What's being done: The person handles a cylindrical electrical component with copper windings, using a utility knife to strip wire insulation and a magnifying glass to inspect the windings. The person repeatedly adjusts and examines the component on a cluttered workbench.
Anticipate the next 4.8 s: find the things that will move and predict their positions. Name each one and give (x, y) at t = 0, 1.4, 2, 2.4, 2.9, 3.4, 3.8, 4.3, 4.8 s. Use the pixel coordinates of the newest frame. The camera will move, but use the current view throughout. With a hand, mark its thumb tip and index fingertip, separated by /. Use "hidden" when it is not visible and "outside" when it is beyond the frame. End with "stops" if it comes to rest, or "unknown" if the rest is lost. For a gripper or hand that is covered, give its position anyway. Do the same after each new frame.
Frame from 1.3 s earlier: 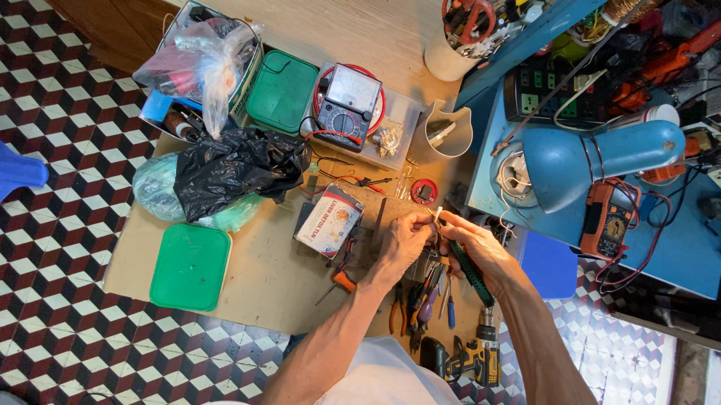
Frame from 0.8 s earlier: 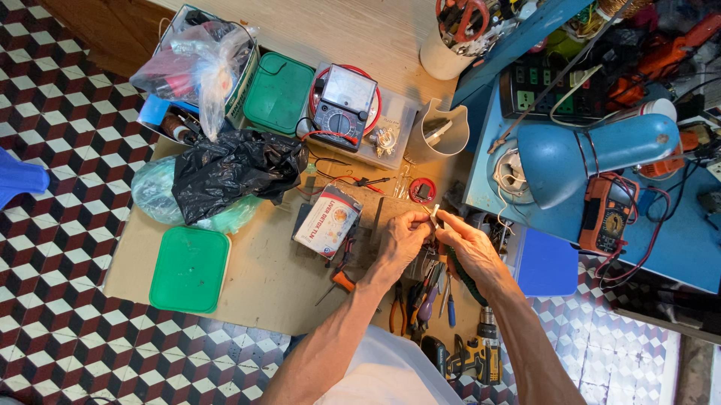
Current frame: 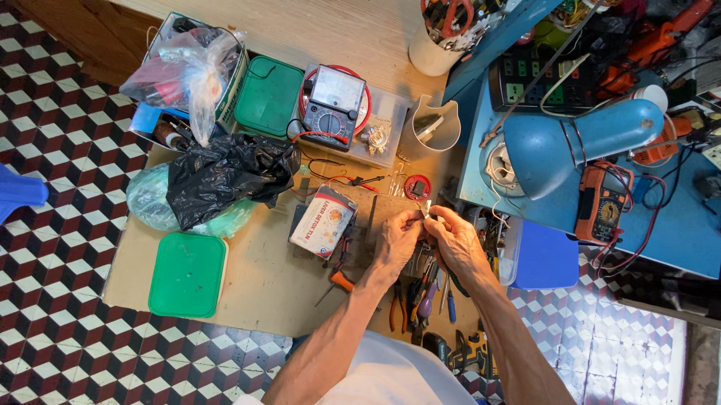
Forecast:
green-handled utility knife: (453, 271) (458, 261) (459, 261) (460, 259) (459, 263) (457, 263) (457, 270) (490, 302) (464, 317)
left hand: (422, 219)/(427, 214) (425, 221)/(426, 219) (427, 220)/(424, 219) (425, 220)/(423, 219) (424, 220)/(424, 221) (423, 222)/(425, 222) (423, 220)/(423, 221) (448, 234)/(429, 235) (397, 252)/(399, 222)
right hand: (429, 221)/(427, 213) (441, 219)/(426, 211) (445, 216)/(428, 215) (446, 214)/(432, 218) (441, 222)/(428, 211) (435, 222)/(425, 217) (437, 221)/(425, 216) (497, 259)/(475, 263) (457, 285)/(448, 269)

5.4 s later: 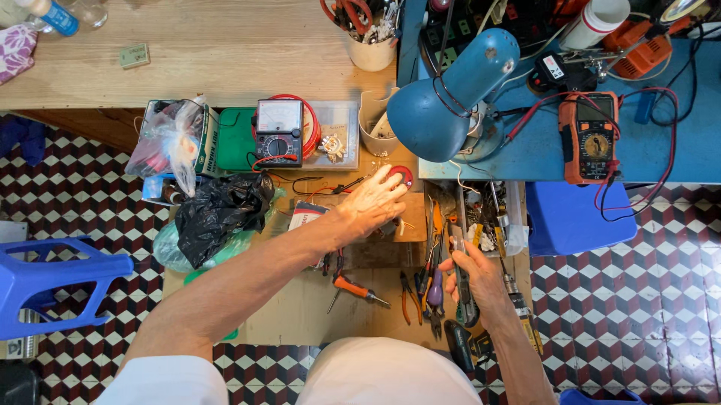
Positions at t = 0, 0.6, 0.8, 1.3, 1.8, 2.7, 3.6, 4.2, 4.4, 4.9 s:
green-handled utility knife: (463, 287) (429, 285) (425, 280) (419, 281) (415, 288) stops
left hand: (381, 215)/(391, 207) (384, 250)/(380, 243) (393, 243)/(397, 239) (393, 238)/(402, 237) (394, 235)/(403, 240) (396, 242)/(397, 236) stops
right hand: (458, 252)/(448, 245) (426, 253)/(415, 242) (421, 246)/(412, 232) (414, 245)/(410, 229) (402, 247)/(404, 232) (402, 243)/(399, 233) stops

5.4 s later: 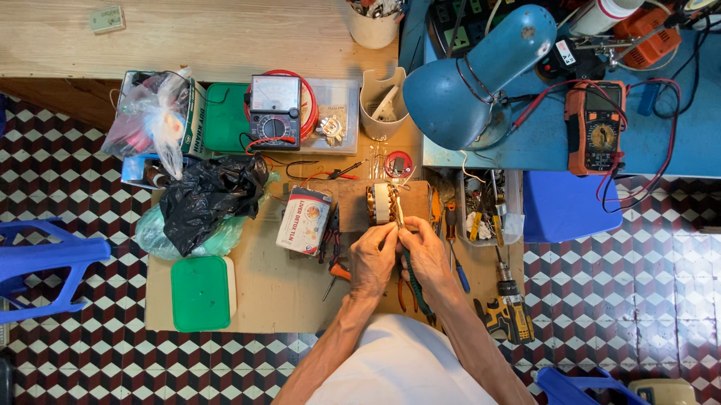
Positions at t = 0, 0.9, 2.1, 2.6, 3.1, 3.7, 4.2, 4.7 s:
cylindrical motor stator with copper windings: (382, 204) (382, 204) (380, 208) (397, 197) (404, 190) stops
green-handled utility knife: (413, 281) (441, 315) (479, 279) stops
left hand: (394, 231)/(394, 222) (389, 249)/(390, 252) (381, 211)/(378, 217) (397, 216)/(399, 211) (408, 210)/(406, 200) (405, 207)/(408, 202) (405, 210)/(406, 206) (403, 210)/(404, 208)
right hand: (401, 230)/(398, 225) (415, 268)/(418, 257) (420, 222)/(412, 221) (422, 222)/(414, 212) (423, 210)/(417, 199) (419, 206)/(415, 197) stops

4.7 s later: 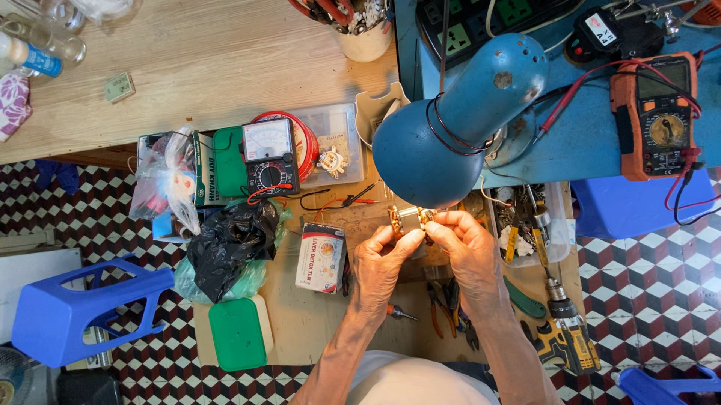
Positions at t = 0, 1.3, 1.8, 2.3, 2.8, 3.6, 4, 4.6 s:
cylindrical motor stator with copper windings: (409, 220) (402, 221) (398, 221) (398, 220) (398, 219) (398, 232) stops
left hand: (418, 237)/(420, 231) (416, 240)/(408, 234) (407, 235)/(409, 231) (412, 239)/(400, 235) (415, 243)/(401, 238) (416, 244)/(400, 251) stops

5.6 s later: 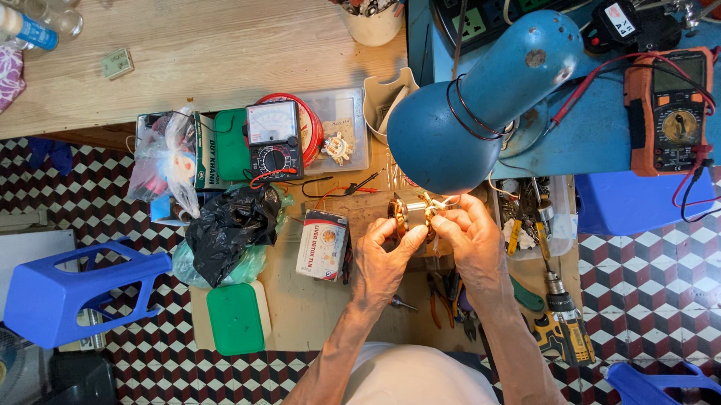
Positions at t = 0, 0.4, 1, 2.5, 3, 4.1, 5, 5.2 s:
cylindrical motor stator with copper windings: (413, 215) (413, 215) (411, 215) (407, 223) (397, 229) (412, 222) (399, 216) (399, 214)
black magnifying glass with stand: hidden hidden hidden outside outside outside (431, 228) (434, 228)
left hand: (424, 233)/(414, 230) (424, 234)/(414, 231) (421, 238)/(416, 229) (408, 242)/(407, 235) (414, 224)/(409, 215) (418, 242)/(421, 234) (405, 236)/(418, 222) (406, 236)/(418, 223)
right hand: (437, 219)/(439, 198) (436, 221)/(434, 198) (432, 222)/(435, 201) (453, 227)/(456, 202) outside outside (453, 287)/(454, 253) (455, 287)/(454, 254)

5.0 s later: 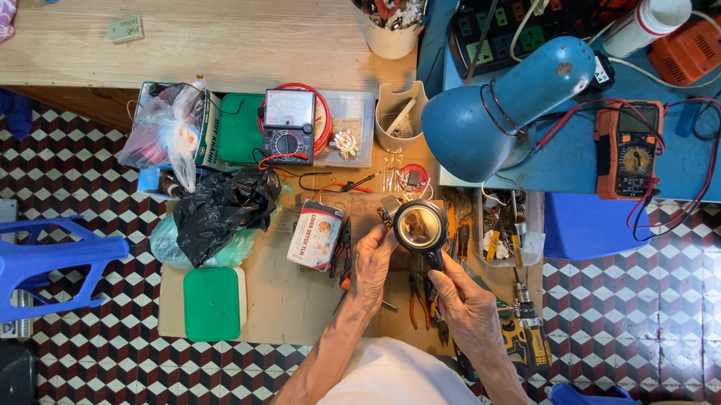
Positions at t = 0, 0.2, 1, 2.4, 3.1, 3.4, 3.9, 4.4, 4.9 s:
cylindrical motor stator with copper windings: (393, 213) (394, 211) (402, 209) (408, 210) stops
black magnifying glass with stand: (420, 226) (422, 227) (429, 223) (435, 225) stops
left hand: (398, 230)/(408, 221) (399, 229)/(408, 222) (404, 227)/(415, 226) (410, 226)/(421, 227) stops

